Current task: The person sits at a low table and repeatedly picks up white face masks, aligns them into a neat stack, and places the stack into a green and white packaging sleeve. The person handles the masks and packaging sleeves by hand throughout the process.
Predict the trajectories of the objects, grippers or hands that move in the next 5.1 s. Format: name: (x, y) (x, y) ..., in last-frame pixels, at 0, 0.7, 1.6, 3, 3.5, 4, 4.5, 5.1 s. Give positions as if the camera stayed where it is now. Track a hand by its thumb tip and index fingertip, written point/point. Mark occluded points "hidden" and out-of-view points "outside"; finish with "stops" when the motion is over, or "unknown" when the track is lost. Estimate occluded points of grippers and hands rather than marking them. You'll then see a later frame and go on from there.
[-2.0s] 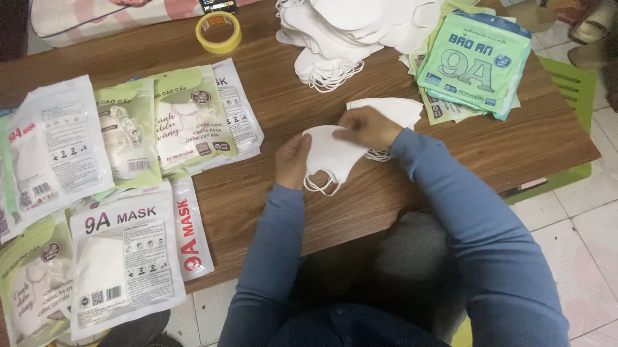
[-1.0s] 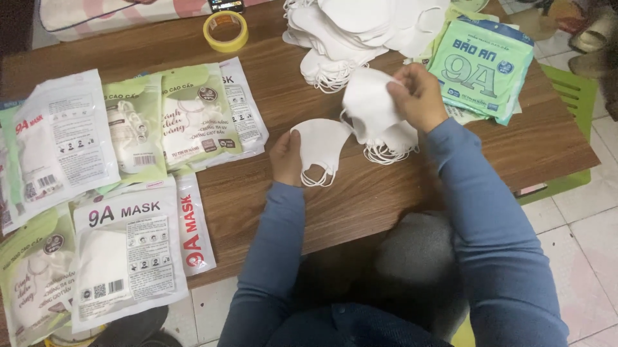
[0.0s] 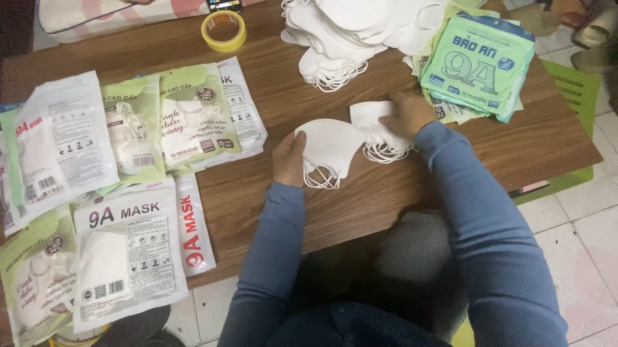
white face mask: (375, 121) (375, 106) (343, 149) hidden hidden hidden hidden hidden
white face mask: hidden hidden (402, 115) (402, 115) (381, 123) (380, 125) (380, 116) (340, 151)
left hand: (307, 132)/(308, 129) (297, 131)/(296, 128) (308, 133)/(309, 130) (313, 138)/(300, 117) (308, 141)/(309, 127) (315, 141)/(317, 131) (310, 139)/(311, 132) (315, 131)/(319, 134)
right hand: (380, 120)/(388, 98) (386, 90)/(393, 83) (336, 126)/(336, 124) (336, 139)/(338, 123) (379, 125)/(388, 98) (378, 126)/(393, 101) (384, 100)/(390, 93) (336, 137)/(336, 126)

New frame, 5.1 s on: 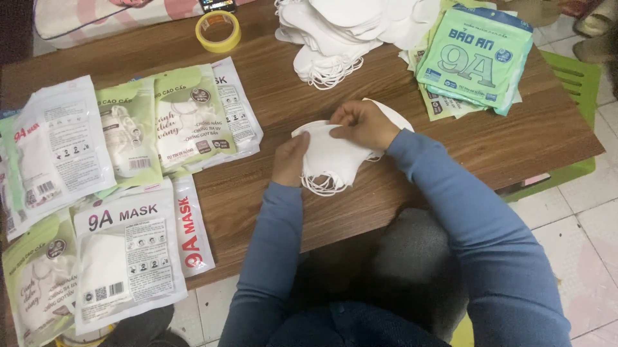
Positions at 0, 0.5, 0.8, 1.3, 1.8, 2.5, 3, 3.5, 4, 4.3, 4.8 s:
stack of white face masks: (326, 156) (328, 152) (311, 139) (322, 147) (320, 146) (310, 150) (331, 160) (333, 157) (335, 154) (334, 156) (328, 152)
white face mask: (394, 117) (394, 117) (374, 124) (373, 124) (373, 125) (354, 135) (335, 155) hidden hidden hidden hidden
white face mask: hidden hidden hidden hidden hidden (387, 91) (387, 91) (387, 91) (381, 93) (380, 99) (355, 106)
left hand: (311, 131)/(315, 134) (317, 136)/(316, 135) (296, 126)/(297, 126) (306, 140)/(305, 130) (305, 140)/(303, 130) (304, 133)/(307, 129) (306, 130)/(314, 141) (301, 130)/(313, 139) (318, 141)/(313, 138) (316, 143)/(302, 117) (312, 134)/(312, 131)
right hand: (332, 136)/(332, 125) (329, 128)/(334, 125) (371, 127)/(382, 102) (371, 130)/(382, 103) (376, 126)/(381, 105) (356, 123)/(350, 111) (330, 141)/(325, 130) (339, 126)/(337, 127) (384, 102)/(394, 83) (383, 111)/(402, 83) (365, 105)/(367, 83)

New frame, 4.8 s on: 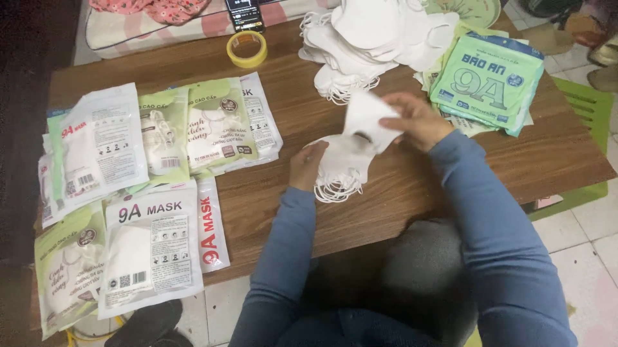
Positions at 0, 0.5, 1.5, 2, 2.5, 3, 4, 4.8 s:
stack of white face masks: (342, 164) (336, 160) (341, 156) (349, 175) (330, 151) stops
white face mask: (371, 120) (337, 153) hidden hidden hidden hidden hidden hidden
left hand: (328, 146)/(328, 143) (319, 149)/(307, 132) (308, 142)/(320, 140) (325, 141)/(339, 140) (319, 144)/(318, 134) (321, 136)/(327, 124) stops
right hand: (379, 120)/(383, 101) (368, 173)/(346, 135) (347, 166)/(343, 153) (355, 181)/(353, 165) (359, 131)/(358, 110) (349, 149)/(342, 127) (349, 148)/(340, 126) (344, 146)/(341, 131)

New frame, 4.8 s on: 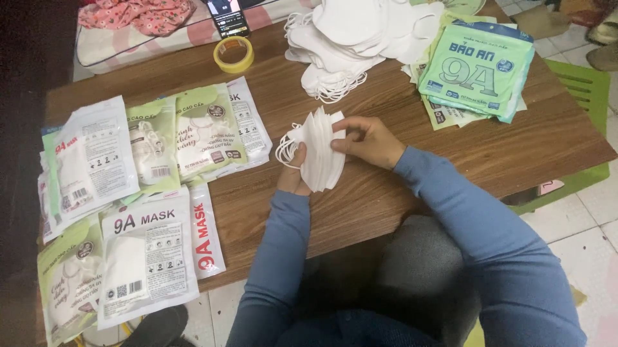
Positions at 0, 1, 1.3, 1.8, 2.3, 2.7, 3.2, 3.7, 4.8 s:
right hand: (336, 144)/(332, 130) (338, 146)/(331, 123) (335, 140)/(330, 123) (339, 137)/(329, 120) (332, 156)/(325, 126) (334, 148)/(329, 107) (337, 148)/(332, 128) (332, 137)/(325, 110) (449, 118)/(457, 89)

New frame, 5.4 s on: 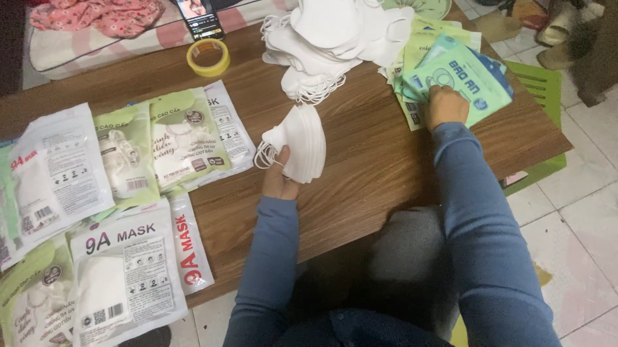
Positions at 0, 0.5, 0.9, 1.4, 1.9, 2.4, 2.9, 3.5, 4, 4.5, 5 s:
stack of white face masks: (300, 144) (271, 165) (292, 156) (356, 111) (362, 110) (361, 117) (359, 117) (330, 163) (329, 175) stops
green Bao An 9A packaging sleeve: (462, 81) (325, 149) (328, 172) (311, 165) (304, 166) (299, 176) (295, 174) (287, 176) (284, 177) (281, 188) (276, 187)
left hand: (289, 144)/(288, 136) (260, 162)/(258, 146) (292, 158)/(267, 146) (355, 163)/(335, 150) (349, 185)/(337, 161) (345, 187)/(326, 173) (335, 188)/(326, 178) (323, 177)/(321, 183) (307, 172)/(308, 174) (304, 179)/(304, 177) (306, 179)/(306, 179)
right hand: (433, 103)/(434, 99) (299, 135)/(300, 123) (297, 166)/(289, 148) (354, 108)/(358, 88) (359, 110)/(364, 88) (359, 114)/(364, 94) (359, 114)/(362, 94) (333, 158)/(324, 140) (327, 172)/(315, 157) (330, 173)/(327, 156) (324, 175)/(325, 156)

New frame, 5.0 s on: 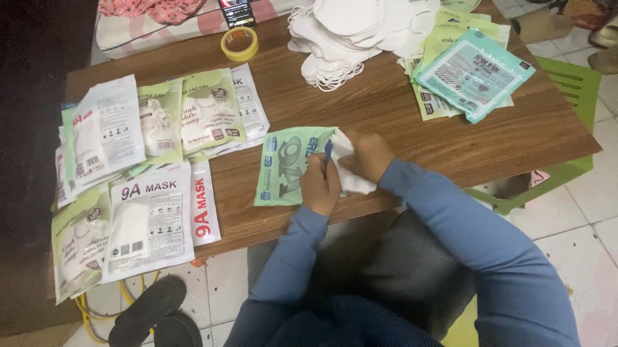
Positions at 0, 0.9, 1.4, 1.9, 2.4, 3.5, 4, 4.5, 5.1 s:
green Bao An 9A packaging sleeve: (295, 166) (299, 165) (338, 154) (321, 190) (268, 160) (283, 91) (255, 77) stops
left hand: (325, 162)/(326, 163) (338, 158)/(338, 163) (390, 194)/(375, 183) (312, 194)/(310, 182) (272, 193)/(269, 164) (247, 117)/(258, 126) (282, 143)/(273, 135) stops
right hand: (343, 160)/(346, 143) (326, 164)/(318, 148) (355, 154)/(347, 147) (339, 139)/(336, 140) (319, 130)/(300, 154) (285, 94)/(295, 81) (300, 28)/(298, 6) (342, 33)/outside (356, 30)/outside

